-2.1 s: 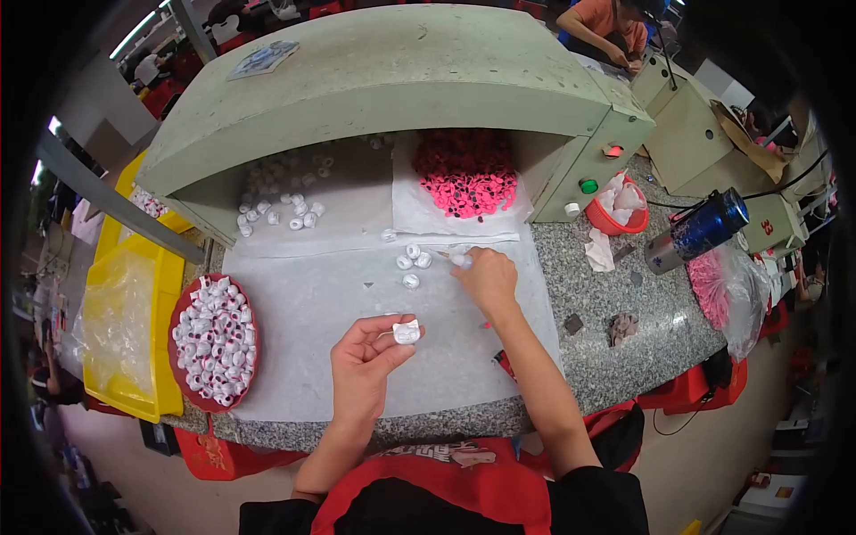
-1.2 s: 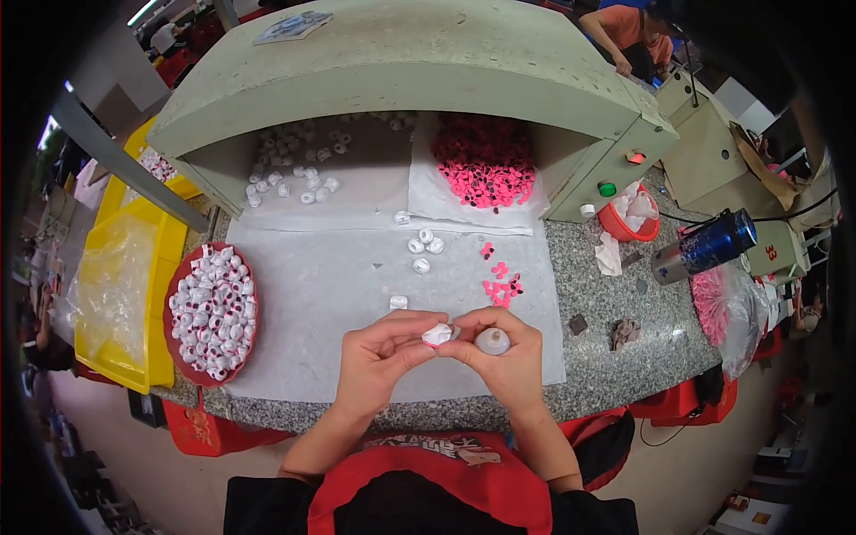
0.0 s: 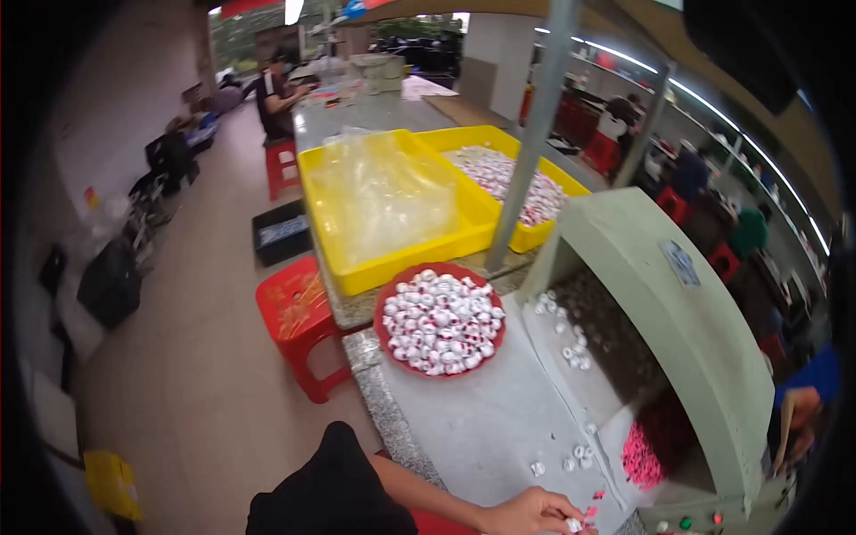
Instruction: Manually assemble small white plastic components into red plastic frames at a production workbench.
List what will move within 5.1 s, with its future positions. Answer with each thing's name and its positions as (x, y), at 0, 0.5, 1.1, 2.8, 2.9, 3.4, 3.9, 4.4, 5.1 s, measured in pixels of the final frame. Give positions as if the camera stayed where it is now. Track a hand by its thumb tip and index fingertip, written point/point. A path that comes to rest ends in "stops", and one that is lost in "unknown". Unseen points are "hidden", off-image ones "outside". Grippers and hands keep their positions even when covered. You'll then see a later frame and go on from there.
translucent glue squeeze bottle: hidden hidden (558, 513) outside outside outside stops
white plastic toy head: (572, 524) (558, 508) (541, 488) hidden hidden hidden hidden hidden hidden
white plastic toy head: (538, 468) (538, 468) (538, 468) (567, 497) (567, 496) (570, 499) (569, 502) stops
left hand: (568, 523)/(584, 513) (575, 512)/(585, 502) (538, 492)/(549, 483) (558, 503)/(578, 491) (559, 505)/(580, 490) (555, 505)/(583, 486) (555, 507)/(585, 488) (554, 507)/(579, 488) (552, 507)/(577, 487)
right hand: (562, 529)/(568, 530) (573, 521)/(586, 513) (543, 494)/(547, 486) outside outside outside outside outside outside

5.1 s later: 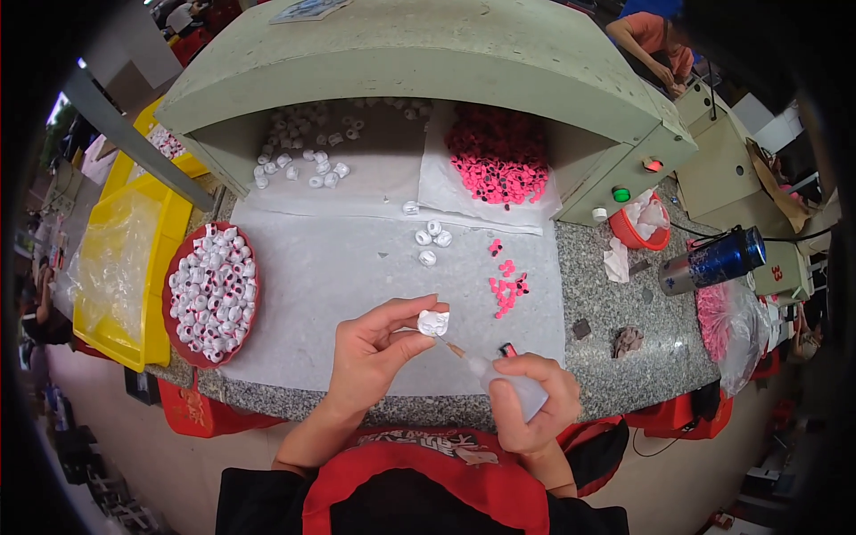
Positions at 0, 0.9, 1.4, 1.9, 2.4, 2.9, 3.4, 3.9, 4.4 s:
translucent glue squeeze bottle: (516, 391) (506, 336) (494, 342) (496, 349) (486, 343) (485, 337) (483, 315) (489, 327) (497, 321)
white plastic toy head: (423, 237) (423, 237) (423, 237) (423, 237) (423, 237) (423, 237) (423, 237) (422, 235) (407, 298)
small pink plastic insert: hidden (451, 329) (443, 337) (445, 343) (445, 325) (435, 336) hidden hidden hidden
left hand: (428, 339)/(430, 295) (430, 327)/(433, 292) (436, 340)/(443, 312) (439, 344)/(448, 319) (429, 320)/(435, 297) (430, 345)/(429, 320) (230, 280)/(221, 271) (414, 243)/(407, 221) (399, 305)/(406, 277)
right hand: (498, 374)/(508, 356) (463, 337)/(469, 330) (451, 337)/(460, 327) (455, 346)/(459, 333) (447, 331)/(457, 312) (442, 339)/(440, 322) (444, 311)/(446, 304) (454, 322)/(460, 312) (485, 334)/(504, 301)

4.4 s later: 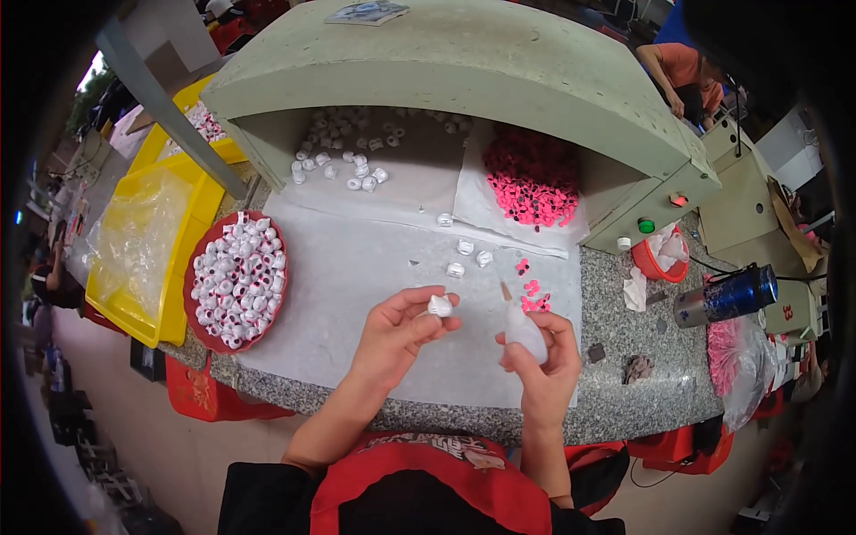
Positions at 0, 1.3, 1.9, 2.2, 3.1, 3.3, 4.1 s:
translucent glue squeeze bottle: (524, 337) (538, 403) (539, 407) (543, 407) (545, 320) (555, 333) (522, 366)
white plastic toy head: (440, 306) (466, 329) (467, 332) (464, 330) (468, 328) (470, 328) (480, 366)
small pink plastic insert: hidden hidden hidden hidden hidden (528, 322) (481, 375)
left hand: (432, 313)/(440, 286) (459, 345)/(457, 316) (461, 350)/(461, 317) (457, 349)/(457, 315) (458, 343)/(460, 310) (461, 344)/(463, 312) (467, 370)/(483, 353)
right hand: (511, 348)/(533, 319) (518, 387)/(532, 379) (518, 392)/(530, 381) (523, 392)/(535, 383) (531, 318)/(539, 310) (528, 329)/(528, 322) (488, 380)/(512, 359)

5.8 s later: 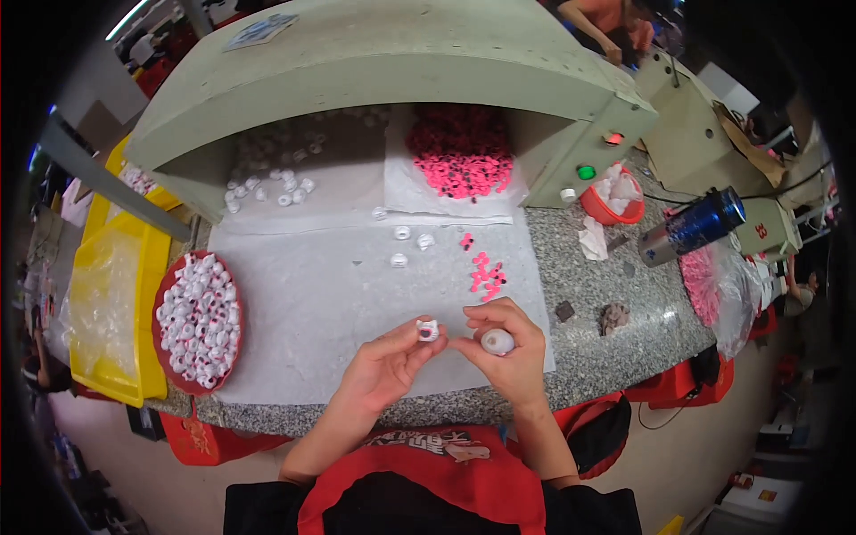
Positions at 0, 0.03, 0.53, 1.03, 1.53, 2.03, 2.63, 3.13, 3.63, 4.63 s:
translucent glue squeeze bottle: (498, 341) (512, 334) (597, 256) (484, 331) (526, 348) (427, 367) (486, 327) (506, 329) (506, 368) (495, 377)
white plastic toy head: (427, 329) (423, 329) (431, 339) (436, 339) (445, 349) hidden hidden hidden hidden hidden
white plastic toy head: (399, 259) (399, 259) (399, 259) (399, 259) (399, 259) (399, 259) (399, 259) (403, 271) (404, 312) (413, 323)
small pink plastic insert: (425, 333) (420, 331) (428, 335) (436, 338) (446, 342) hidden hidden hidden hidden hidden
crumpled white tissue: (593, 239) (593, 239) (591, 235) (424, 317) (572, 230) stops
left hand: (420, 331)/(438, 321) (414, 330)/(431, 319) (418, 340)/(433, 317) (421, 330)/(441, 327) (443, 356)/(433, 334) (366, 336)/(365, 329) (172, 287)/(169, 282) (397, 277)/(399, 254) (413, 328)/(407, 290) (413, 337)/(402, 308)
right hand: (458, 334)/(470, 311) (485, 325)/(498, 305) (590, 258)/(605, 254) (456, 336)/(458, 321) (493, 345)/(498, 314) (394, 359)/(397, 349) (453, 320)/(459, 315) (480, 331)/(499, 300) (491, 367)/(503, 335) (471, 368)/(484, 349)

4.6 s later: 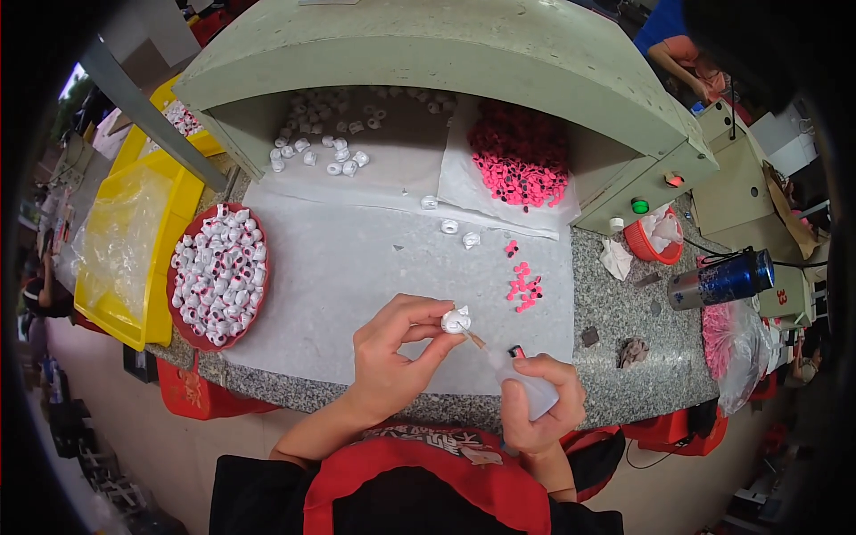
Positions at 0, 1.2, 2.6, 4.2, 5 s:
translucent glue squeeze bottle: (528, 391) (541, 401) (524, 241) (504, 356) (492, 346)
white plastic toy head: (456, 321) (456, 326) (432, 328) (454, 340) (446, 337)
small pink plastic insert: (511, 249) (511, 249) (511, 249) (454, 350) (446, 341)
left hand: (451, 335)/(448, 304) (451, 342)/(450, 308) (430, 344)/(425, 313) (449, 349)/(458, 325) (439, 349)/(441, 323)
right hand: (506, 377)/(524, 361) (518, 386)/(534, 372) (510, 246)/(524, 240) (465, 352)/(468, 333) (449, 346)/(452, 326)

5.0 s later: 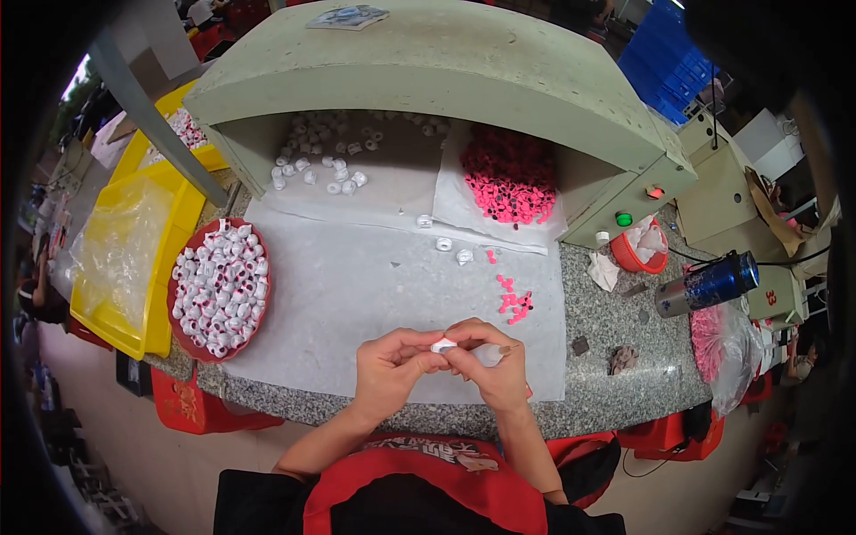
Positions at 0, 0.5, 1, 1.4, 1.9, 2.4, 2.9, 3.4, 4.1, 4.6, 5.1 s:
translucent glue squeeze bottle: (488, 354) (464, 325) (518, 344) (509, 337) (523, 401) (511, 401) (518, 398) (521, 399) (538, 344) (502, 279) (509, 334)
white plastic toy head: (444, 243) (444, 243) (441, 232) (427, 306) (443, 331) (444, 331) (444, 330) (446, 331) (434, 320) (440, 333) (453, 318)
left hand: (437, 359)/(439, 334) (225, 282)/(217, 265) (447, 252)/(447, 236) (430, 316)/(430, 284) (441, 345)/(440, 315) (439, 346)/(441, 318) (443, 345)/(444, 316) (443, 350)/(445, 315) (436, 338)/(432, 306) (442, 350)/(441, 323) (447, 334)/(450, 302)
right hand: (447, 356)/(449, 337) (430, 319)/(437, 321) (488, 336)/(504, 316) (493, 348)/(512, 316) (494, 391)/(518, 373) (486, 388)/(504, 372) (493, 385)/(509, 371) (495, 388)/(513, 373) (527, 345)/(528, 330) (497, 288)/(509, 279) (468, 334)/(476, 328)

